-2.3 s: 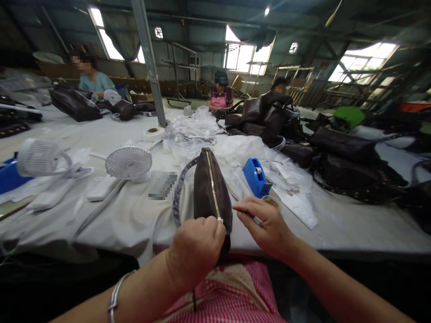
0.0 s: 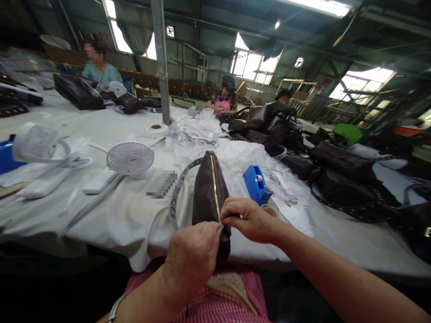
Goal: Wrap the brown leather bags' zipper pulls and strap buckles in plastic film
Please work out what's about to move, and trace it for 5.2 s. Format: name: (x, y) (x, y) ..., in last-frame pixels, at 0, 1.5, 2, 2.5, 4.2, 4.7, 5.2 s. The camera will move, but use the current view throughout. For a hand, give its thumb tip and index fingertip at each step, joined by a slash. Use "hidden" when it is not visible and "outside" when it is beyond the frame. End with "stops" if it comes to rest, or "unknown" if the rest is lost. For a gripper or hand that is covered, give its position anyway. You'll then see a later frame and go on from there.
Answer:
brown leather bag with studded strap: (211, 197) (213, 204) (214, 208) (216, 208) (235, 209) (219, 202) (215, 205)
small clear plastic film sleeve: (220, 228) (208, 208) (213, 213) (207, 220) stops
left hand: (217, 231)/(219, 235) (189, 202)/(185, 197) (185, 222)/(184, 231) (187, 227)/(187, 227) (274, 230)/(282, 279) unknown
right hand: (224, 219)/(224, 227) (223, 221)/(221, 231) (236, 241)/(228, 233) (225, 264)/(211, 261) (330, 220)/(276, 218) (244, 207)/(231, 189) (225, 191)/(220, 187)

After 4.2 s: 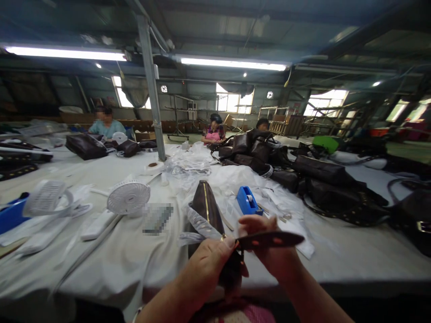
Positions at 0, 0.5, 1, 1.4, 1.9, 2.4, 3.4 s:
brown leather bag with studded strap: (205, 224) (195, 222) (191, 224) (192, 229) (192, 234) (189, 237) (216, 213)
right hand: (266, 220)/(238, 227) (211, 222)/(206, 210) (199, 213)/(200, 211) (200, 204)/(203, 202) (192, 208)/(195, 204) (209, 193)/(211, 189) (213, 246)/(209, 228)

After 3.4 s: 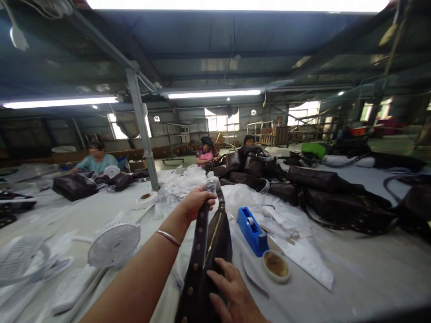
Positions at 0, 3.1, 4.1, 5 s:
brown leather bag with studded strap: (212, 256) (207, 287) (197, 308) (188, 320)
right hand: (214, 301)/(208, 275) (214, 224)/(219, 215) (211, 254)/(202, 255) (211, 240)/(209, 246)

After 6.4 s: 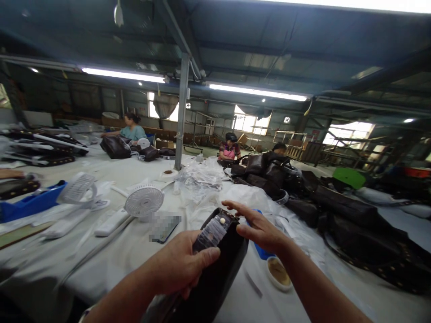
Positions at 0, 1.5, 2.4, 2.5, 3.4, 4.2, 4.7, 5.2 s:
brown leather bag with studded strap: (214, 267) (189, 284) (175, 289) (176, 288) (174, 288) (168, 285) (167, 285) (172, 296)
left hand: (221, 247)/(210, 256) (182, 242)/(184, 225) (180, 242)/(181, 236) (180, 241)/(182, 234) (166, 250)/(168, 241) (172, 246)/(164, 250) (172, 251)/(170, 253) (184, 260)/(179, 262)
right hand: (235, 227)/(225, 202) (194, 252)/(192, 223) (182, 243)/(178, 243) (181, 243)/(177, 243) (178, 244)/(175, 242) (179, 239)/(179, 206) (179, 244)/(179, 242) (182, 240)/(184, 248)

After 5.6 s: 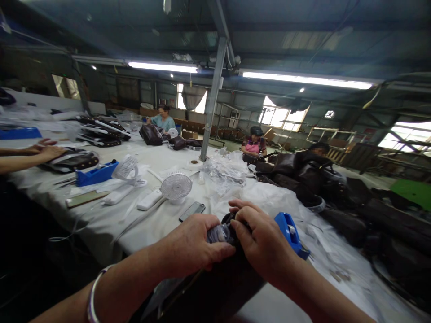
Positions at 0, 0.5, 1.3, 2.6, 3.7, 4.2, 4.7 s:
brown leather bag with studded strap: (217, 283) (240, 264) (226, 279) (220, 267) (244, 252) (252, 235) (240, 234)
left hand: (233, 250)/(225, 247) (242, 246)/(234, 248) (238, 240)/(229, 240) (226, 223)/(215, 235) unknown
right hand: (235, 221)/(235, 230) (240, 232)/(238, 236) (243, 246)/(234, 206) (237, 227)/(227, 208) (256, 202)/(246, 194) (259, 187)/(251, 191) (247, 193)/(247, 187)

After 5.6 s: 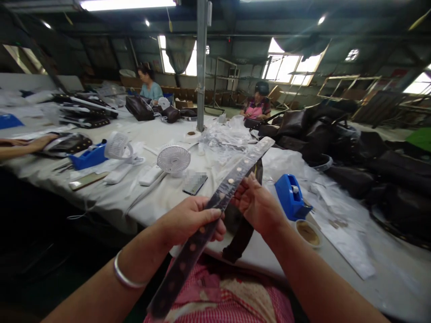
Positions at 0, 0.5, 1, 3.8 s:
brown leather bag with studded strap: (242, 206) (245, 206) (243, 195) (254, 192)
left hand: (225, 214)/(221, 220) (239, 231)/(236, 235) (212, 202)/(208, 195) (316, 202)/(314, 203)
right hand: (248, 174)/(233, 179) (245, 179)/(232, 183) (264, 213)/(259, 211) (265, 177)/(251, 188)

